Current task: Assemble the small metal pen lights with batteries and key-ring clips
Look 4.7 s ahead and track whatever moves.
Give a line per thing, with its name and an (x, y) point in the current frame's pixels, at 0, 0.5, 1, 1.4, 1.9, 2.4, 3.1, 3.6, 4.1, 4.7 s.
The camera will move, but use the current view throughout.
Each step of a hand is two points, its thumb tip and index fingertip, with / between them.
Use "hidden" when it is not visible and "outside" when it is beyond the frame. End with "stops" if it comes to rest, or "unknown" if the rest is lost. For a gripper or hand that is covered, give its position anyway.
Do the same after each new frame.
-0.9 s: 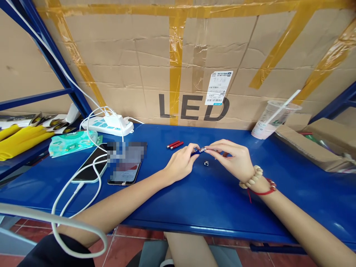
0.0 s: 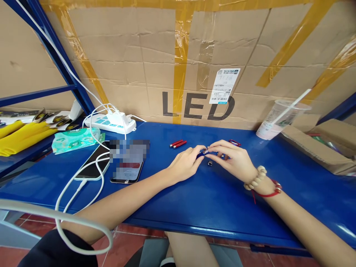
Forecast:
blue metal pen light: (201, 153) (198, 152) (197, 159) (198, 161) (202, 154) (202, 156) (201, 157) stops
left hand: (203, 157)/(207, 151) (202, 154)/(202, 151) (203, 158)/(202, 158) (204, 161)/(201, 162) (205, 156)/(202, 157) (206, 158)/(203, 158) (209, 161)/(204, 158) (209, 161)/(205, 158) (210, 163)/(205, 157) (207, 160)/(203, 155)
right hand: (209, 155)/(206, 152) (215, 150)/(213, 149) (213, 152)/(212, 153) (210, 155)/(213, 156) (208, 152)/(206, 152) (207, 156)/(204, 157) (212, 151)/(208, 148) (211, 151)/(209, 151) (209, 153)/(209, 154) (210, 154)/(208, 153)

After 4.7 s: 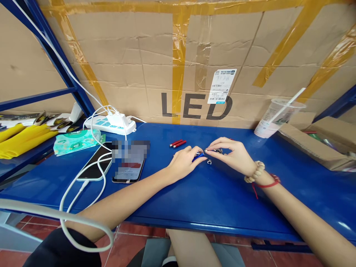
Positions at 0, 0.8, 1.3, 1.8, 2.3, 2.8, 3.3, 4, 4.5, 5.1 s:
silver end cap with key ring: (209, 162) (209, 162) (209, 159) (208, 157) hidden hidden hidden (218, 143) (207, 149) (208, 153)
right hand: (209, 152)/(207, 152) (206, 157)/(204, 154) (206, 162)/(207, 159) (208, 158)/(207, 157) (208, 155)/(205, 157) (207, 153)/(208, 154) (210, 149)/(208, 150) (218, 138)/(214, 146) (211, 149)/(206, 147) (210, 155)/(208, 153)

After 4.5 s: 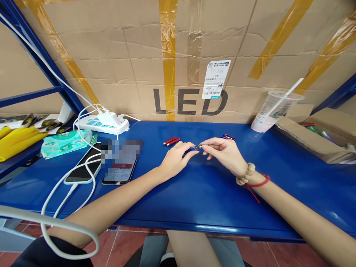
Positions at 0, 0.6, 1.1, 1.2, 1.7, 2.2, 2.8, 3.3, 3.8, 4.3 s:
blue metal pen light: (191, 150) (195, 152) (197, 159) (196, 159) (194, 154) (193, 152) (194, 160) (193, 159) (194, 156) (193, 153)
silver end cap with key ring: (199, 147) (200, 151) (201, 158) (200, 158) (198, 153) (199, 152) (200, 159) (200, 158) (200, 156) (198, 153)
left hand: (197, 151)/(197, 152) (197, 155)/(200, 154) (198, 161)/(202, 158) (197, 160)/(201, 158) (198, 156)/(203, 152) (196, 154)/(199, 153) (197, 162)/(197, 161) (197, 160)/(199, 158) (197, 158)/(199, 156) (196, 154)/(199, 153)
right hand: (202, 147)/(199, 145) (202, 153)/(201, 151) (200, 160)/(204, 160) (198, 160)/(203, 160) (198, 154)/(204, 160) (203, 153)/(201, 152) (199, 158)/(202, 160) (197, 159)/(200, 161) (198, 158)/(201, 161) (205, 153)/(201, 152)

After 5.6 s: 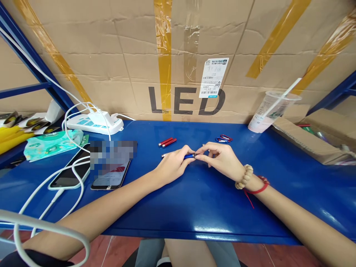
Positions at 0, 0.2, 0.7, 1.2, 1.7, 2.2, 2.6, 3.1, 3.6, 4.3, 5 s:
blue metal pen light: (189, 156) (187, 154) (187, 158) (182, 152) (180, 153) (181, 153) (181, 154) (182, 154) (182, 157) (184, 158) (188, 159)
silver end cap with key ring: (195, 156) (192, 152) (193, 154) (188, 150) (183, 145) (184, 147) (183, 146) (185, 148) (187, 151) (189, 151) (194, 152)
blue carabiner clip: (221, 139) (221, 139) (220, 141) (210, 139) (198, 157) (194, 153) (191, 154) (194, 158) (195, 158) (195, 154) (196, 149)
left hand: (194, 158)/(195, 156) (193, 154)/(193, 152) (195, 158)/(193, 152) (188, 150)/(190, 153) (189, 151)/(186, 152) (191, 150)/(186, 152) (190, 152)/(185, 151) (187, 153)/(186, 153) (190, 155)/(189, 157) (194, 156)/(190, 157) (196, 159)/(194, 159)
right hand: (195, 156)/(196, 155) (212, 139)/(212, 138) (222, 143)/(221, 144) (209, 143)/(209, 142) (195, 161)/(191, 157) (195, 157)/(187, 151) (195, 159)/(191, 152) (193, 162)/(187, 154) (194, 165)/(187, 160) (196, 160)/(190, 156) (199, 154)/(191, 148)

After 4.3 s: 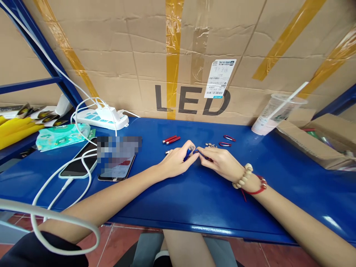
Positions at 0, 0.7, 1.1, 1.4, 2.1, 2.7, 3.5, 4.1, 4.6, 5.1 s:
blue metal pen light: (189, 154) (192, 156) (189, 151) (187, 156) (187, 154) (180, 149) (180, 149) hidden hidden hidden
silver end cap with key ring: (193, 148) (198, 149) (195, 148) (191, 153) (190, 151) (184, 147) (184, 147) hidden hidden hidden
blue carabiner clip: (199, 152) (200, 147) (203, 152) (198, 156) (190, 148) (190, 148) (190, 148) hidden hidden hidden
red metal pen light: (173, 140) (173, 140) (173, 140) (173, 140) (173, 140) (176, 138) (184, 134) (194, 145) (197, 149) (197, 152)
left hand: (198, 154)/(194, 155) (199, 156)/(197, 156) (194, 151)/(193, 149) (191, 155)/(188, 154) (189, 153)/(187, 147) (175, 139)/(174, 137) (181, 136)/(182, 134) (191, 148)/(195, 145) (198, 153)/(199, 147) (196, 157)/(203, 145)
right hand: (200, 157)/(194, 154) (203, 152)/(195, 146) (201, 154)/(194, 144) (200, 159)/(192, 150) (203, 154)/(198, 151) (215, 140)/(210, 138) (217, 139)/(213, 136) (210, 147)/(215, 148) (210, 148)/(212, 150) (210, 149)/(208, 150)

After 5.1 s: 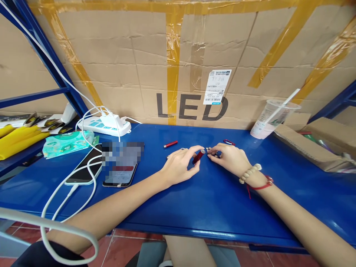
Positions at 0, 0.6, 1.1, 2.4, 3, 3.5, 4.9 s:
silver button battery: (208, 154) (205, 158) (202, 160) hidden hidden hidden hidden
silver button battery: hidden hidden hidden hidden (212, 156) (203, 163) hidden
left hand: (198, 162)/(204, 150) (200, 162)/(200, 155) (199, 160)/(202, 157) (196, 155)/(197, 150) (198, 157)/(198, 152) (197, 158)/(199, 153) (196, 156)/(196, 151)
right hand: (211, 154)/(209, 155) (206, 157)/(209, 158) (203, 160)/(204, 161) (207, 150)/(209, 148) (212, 155)/(213, 156) (204, 165)/(202, 164) (216, 145)/(217, 147)

